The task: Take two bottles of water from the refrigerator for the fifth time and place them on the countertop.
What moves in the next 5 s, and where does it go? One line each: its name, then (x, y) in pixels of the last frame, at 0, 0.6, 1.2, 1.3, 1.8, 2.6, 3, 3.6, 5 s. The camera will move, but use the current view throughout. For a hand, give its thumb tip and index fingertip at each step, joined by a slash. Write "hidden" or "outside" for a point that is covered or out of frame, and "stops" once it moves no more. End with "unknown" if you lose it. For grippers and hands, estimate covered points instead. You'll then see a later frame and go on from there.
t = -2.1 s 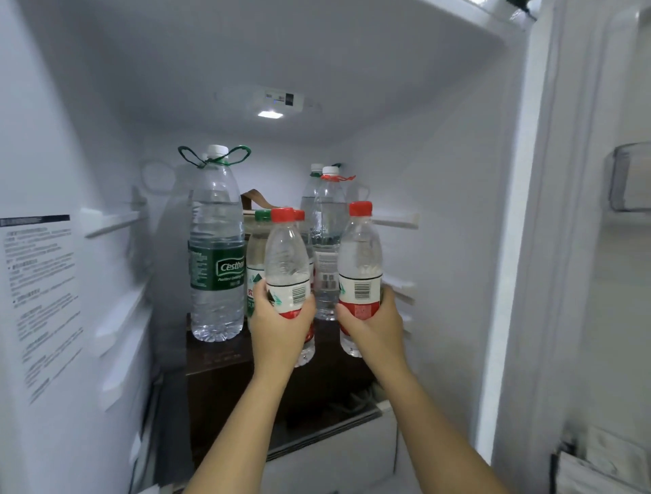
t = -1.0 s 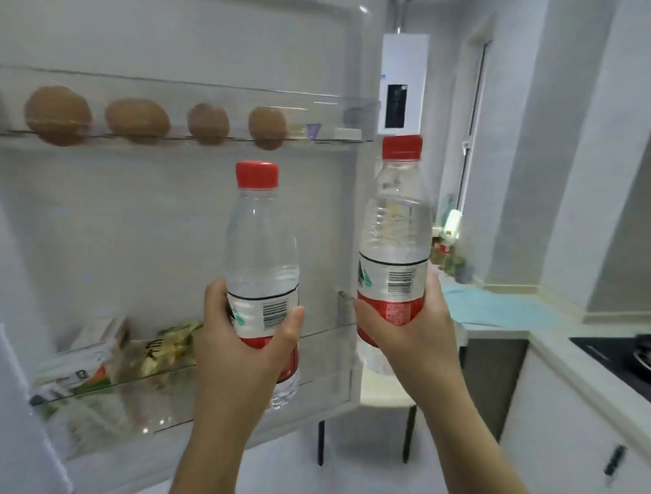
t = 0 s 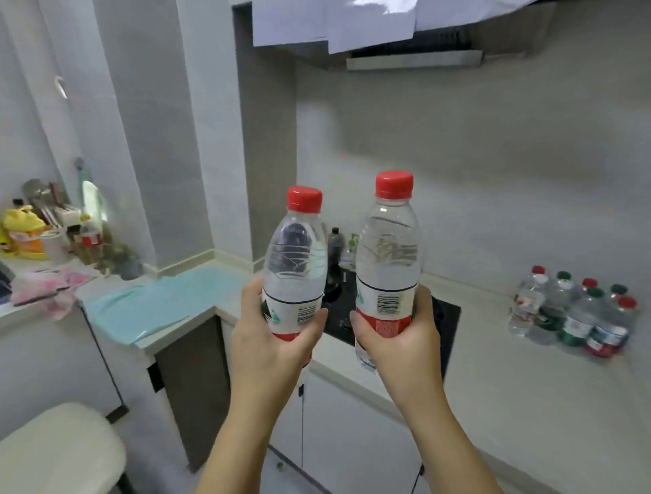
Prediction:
small red-capped water bottle: (295, 280) (453, 264) (492, 288) (498, 294) (543, 309) (563, 322) (578, 322) (581, 325) (589, 320)
small red-capped water bottle: (387, 273) (516, 264) (558, 296) (558, 304) (592, 332) (606, 338) (613, 339) (615, 339) (617, 326)
left hand: (327, 318)/(293, 287) (449, 302)/(430, 275) (491, 324)/(478, 308) (498, 328)/(487, 315) (539, 347)/(531, 329) (559, 360)/(545, 347) (575, 357)/(560, 344) (567, 361)/(556, 348) (491, 346)/(468, 323)
right hand: (347, 316)/(384, 288) (478, 293)/(507, 280) (529, 325)/(551, 320) (531, 333)/(551, 330) (565, 361)/(577, 363) (571, 371)/(596, 372) (580, 371)/(611, 376) (595, 383)/(599, 388) (513, 356)/(515, 344)

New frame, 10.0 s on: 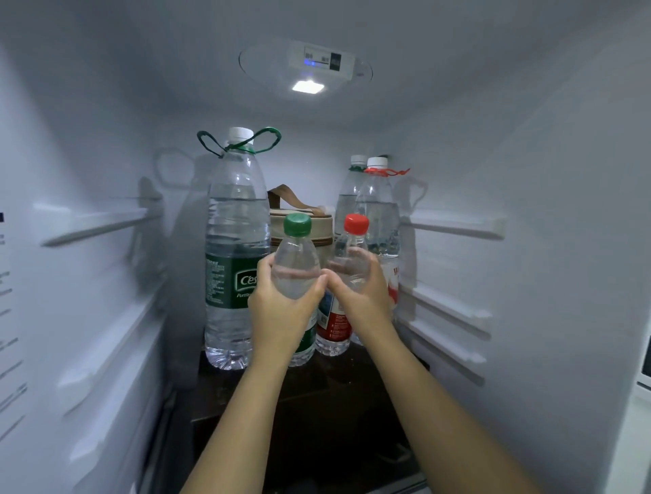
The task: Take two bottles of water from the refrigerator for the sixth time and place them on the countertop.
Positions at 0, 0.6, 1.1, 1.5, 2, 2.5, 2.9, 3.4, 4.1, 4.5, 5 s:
small green-capped water bottle: (296, 290) (297, 305) (295, 301) (315, 315) outside hidden hidden hidden hidden hidden hidden
small red-capped water bottle with picture label: (344, 286) (347, 299) (350, 297) (440, 307) hidden hidden hidden hidden hidden hidden hidden
left hand: (327, 274)/(292, 252) (327, 285)/(290, 262) (321, 329)/(291, 306) (359, 360)/(325, 328) unknown
right hand: (321, 272)/(343, 247) (327, 271)/(346, 248) (324, 335)/(345, 300) (394, 365)/(435, 328) unknown

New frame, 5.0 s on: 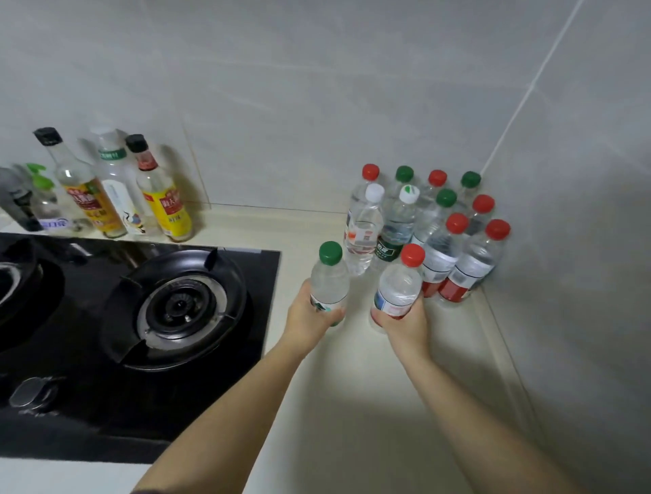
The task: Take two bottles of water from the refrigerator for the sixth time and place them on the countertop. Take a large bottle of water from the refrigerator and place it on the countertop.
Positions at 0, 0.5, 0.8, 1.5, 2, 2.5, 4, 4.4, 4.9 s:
small green-capped water bottle: (329, 285) (345, 279) (363, 263) (367, 251) (368, 249) (366, 253) outside hidden hidden
small red-capped water bottle with picture label: (398, 287) (399, 282) (400, 264) (404, 254) (404, 254) (404, 256) outside hidden hidden
left hand: (346, 311)/(330, 285) (348, 324)/(336, 303) (361, 303)/(347, 286) (380, 293)/(350, 253) (372, 296)/(362, 252) (349, 227)/(369, 238) unknown
right hand: (368, 309)/(396, 285) (371, 316)/(395, 309) (377, 304)/(396, 310) (386, 299)/(391, 306) (388, 300)/(399, 309) (389, 305)/(400, 309) unknown

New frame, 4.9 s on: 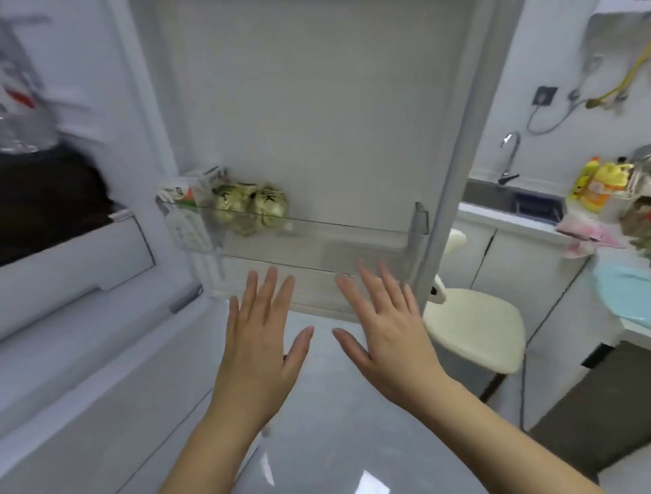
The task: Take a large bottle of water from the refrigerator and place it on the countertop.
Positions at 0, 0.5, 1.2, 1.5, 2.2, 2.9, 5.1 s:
large green-label water bottle with handle: hidden outside outside outside outside outside (257, 201)
left hand: (307, 324)/(288, 273) (99, 283)/(57, 249) outside outside outside outside unknown
right hand: (336, 324)/(341, 274) (137, 267)/(123, 227) outside outside outside outside (352, 97)/(331, 105)

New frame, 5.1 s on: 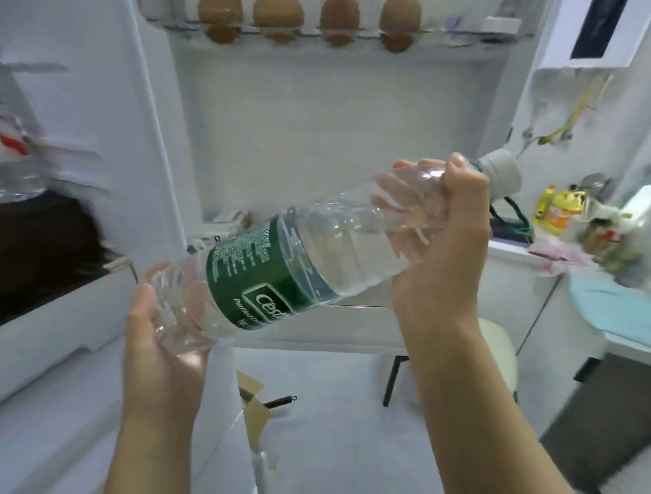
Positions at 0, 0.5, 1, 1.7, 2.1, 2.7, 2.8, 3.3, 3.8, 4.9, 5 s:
large green-label water bottle with handle: (320, 253) (585, 280) outside hidden hidden hidden hidden hidden hidden hidden hidden

